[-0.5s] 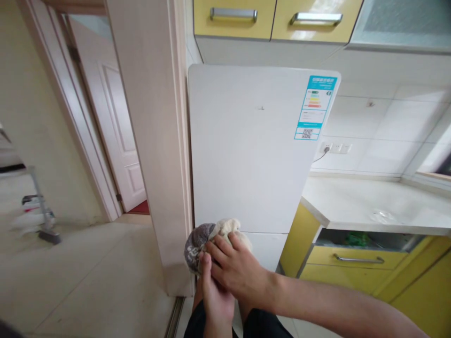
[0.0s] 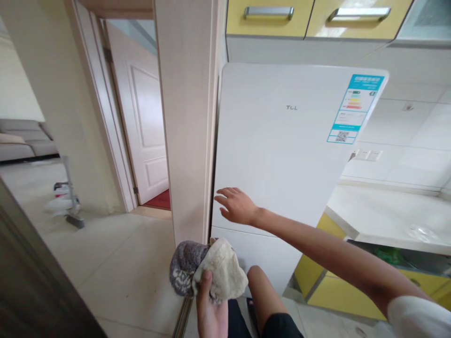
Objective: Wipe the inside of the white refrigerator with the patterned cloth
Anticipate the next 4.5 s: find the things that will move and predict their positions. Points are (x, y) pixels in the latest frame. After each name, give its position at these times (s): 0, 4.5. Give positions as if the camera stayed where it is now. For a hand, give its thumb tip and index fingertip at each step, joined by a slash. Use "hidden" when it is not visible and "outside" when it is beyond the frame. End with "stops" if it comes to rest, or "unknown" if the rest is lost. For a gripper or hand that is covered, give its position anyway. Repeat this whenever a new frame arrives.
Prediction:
patterned cloth: (208, 269) (304, 222)
left hand: (206, 269)/(209, 257) (305, 229)/(301, 226)

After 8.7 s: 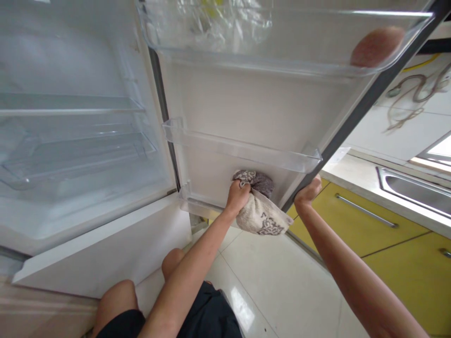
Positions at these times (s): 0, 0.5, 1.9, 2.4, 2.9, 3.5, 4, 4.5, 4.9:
patterned cloth: (259, 202) (193, 168) (230, 198) (193, 191) (218, 200) (244, 210) (253, 195) (163, 187) (174, 203)
white refrigerator door: (257, 108) (261, 118) (255, 115) (260, 118) (262, 119) (260, 116) (258, 119) (260, 120) (262, 120)
left hand: (245, 186)/(249, 185) (187, 164)/(186, 153) (219, 196)/(225, 196) (183, 187)/(192, 184) unknown

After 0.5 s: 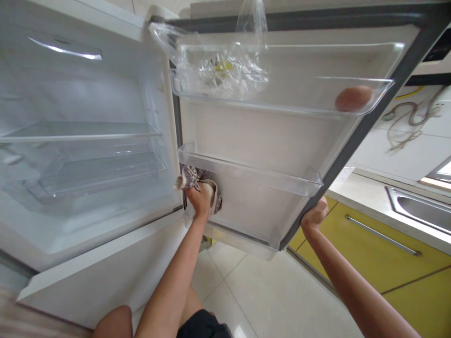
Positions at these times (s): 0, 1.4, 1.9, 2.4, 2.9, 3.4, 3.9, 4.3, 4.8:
patterned cloth: (201, 186) (235, 216) (201, 208) (224, 218) (250, 229) (259, 214) (173, 205) (180, 220) (202, 242)
left hand: (196, 182)/(195, 172) (225, 214)/(231, 214) (191, 204)/(199, 202) unknown

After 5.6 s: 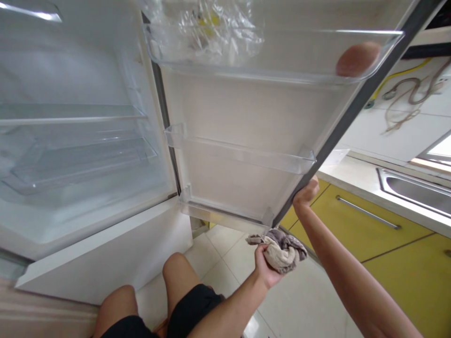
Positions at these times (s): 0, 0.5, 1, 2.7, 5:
patterned cloth: (280, 250) (284, 240) (247, 250) hidden hidden
white refrigerator door: (254, 117) (250, 114) (251, 123) (248, 131) (246, 143)
left hand: (269, 243)/(277, 242) (282, 228)/(286, 227) (242, 243)/(242, 241) unknown

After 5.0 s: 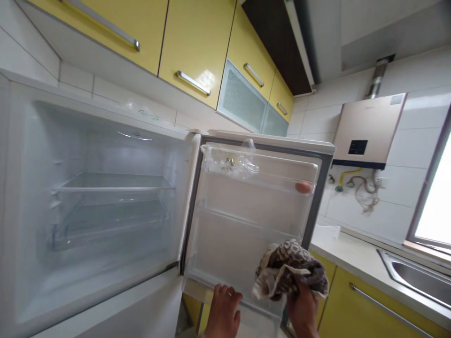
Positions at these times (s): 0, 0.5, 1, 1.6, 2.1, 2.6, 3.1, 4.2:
patterned cloth: hidden (207, 236) (173, 216) (230, 220) (281, 234) (311, 218) (234, 204) (255, 218)

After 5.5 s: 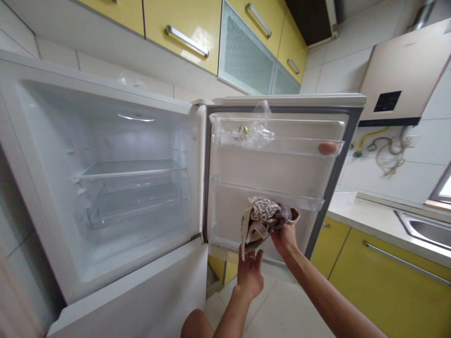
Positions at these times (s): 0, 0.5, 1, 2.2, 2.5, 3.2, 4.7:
patterned cloth: (264, 223) (214, 207) (205, 221) (221, 175) (249, 173) (324, 181) (267, 159)
right hand: (271, 218)/(274, 209) (227, 191)/(223, 191) (215, 211)/(215, 197) (231, 166)/(221, 161) (254, 171)/(247, 170) (347, 182)/(332, 177) (280, 148)/(273, 132)

